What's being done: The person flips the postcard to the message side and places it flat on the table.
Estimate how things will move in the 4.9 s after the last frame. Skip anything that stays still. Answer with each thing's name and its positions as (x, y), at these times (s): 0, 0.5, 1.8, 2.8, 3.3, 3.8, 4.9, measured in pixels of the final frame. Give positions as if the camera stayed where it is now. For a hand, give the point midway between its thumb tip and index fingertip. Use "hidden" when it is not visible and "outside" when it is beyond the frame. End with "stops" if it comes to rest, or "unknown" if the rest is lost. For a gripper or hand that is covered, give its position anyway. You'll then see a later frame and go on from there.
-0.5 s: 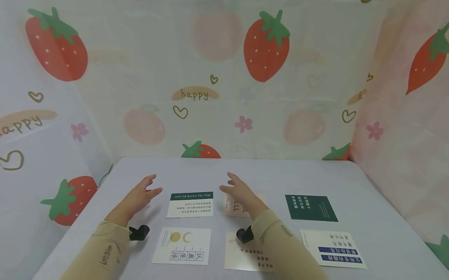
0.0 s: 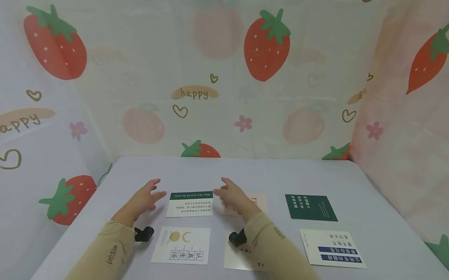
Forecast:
left hand: (166, 183) (166, 184) (172, 188) stops
right hand: (216, 181) (212, 183) (210, 187) stops

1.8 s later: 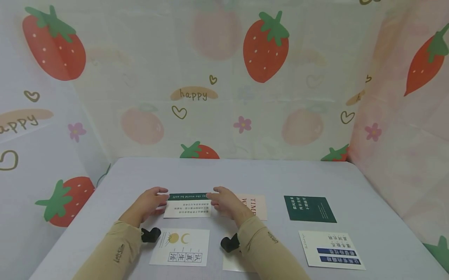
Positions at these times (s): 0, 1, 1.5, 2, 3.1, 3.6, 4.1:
white postcard with green stripe: (188, 205) (188, 204) (188, 204) (188, 203) (189, 198) stops

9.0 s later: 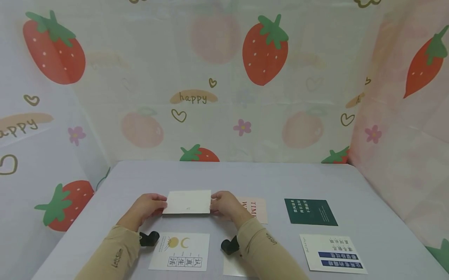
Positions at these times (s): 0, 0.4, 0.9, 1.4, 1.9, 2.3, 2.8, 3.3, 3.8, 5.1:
left hand: (169, 198) (168, 197) (167, 198) (167, 199) (166, 198) (169, 194) (176, 190) (183, 187) (190, 186) (210, 189)
right hand: (208, 198) (208, 200) (208, 202) (208, 203) (208, 201) (210, 196) (220, 190) (228, 188) (239, 187) (262, 191)

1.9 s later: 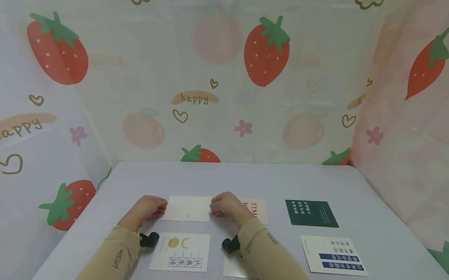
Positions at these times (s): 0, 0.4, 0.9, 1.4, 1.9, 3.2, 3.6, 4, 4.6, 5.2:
left hand: (167, 198) (170, 194) (177, 190) (184, 187) (191, 186) (211, 190) (214, 190) (217, 192) stops
right hand: (209, 201) (211, 196) (221, 191) (229, 188) (240, 187) (263, 192) (264, 194) (263, 195) (261, 197) (259, 195)

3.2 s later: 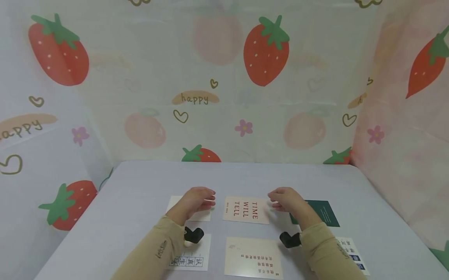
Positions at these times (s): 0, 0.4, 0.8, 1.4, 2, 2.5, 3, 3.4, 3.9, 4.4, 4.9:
left hand: (212, 190) (215, 191) (218, 192) (219, 195) stops

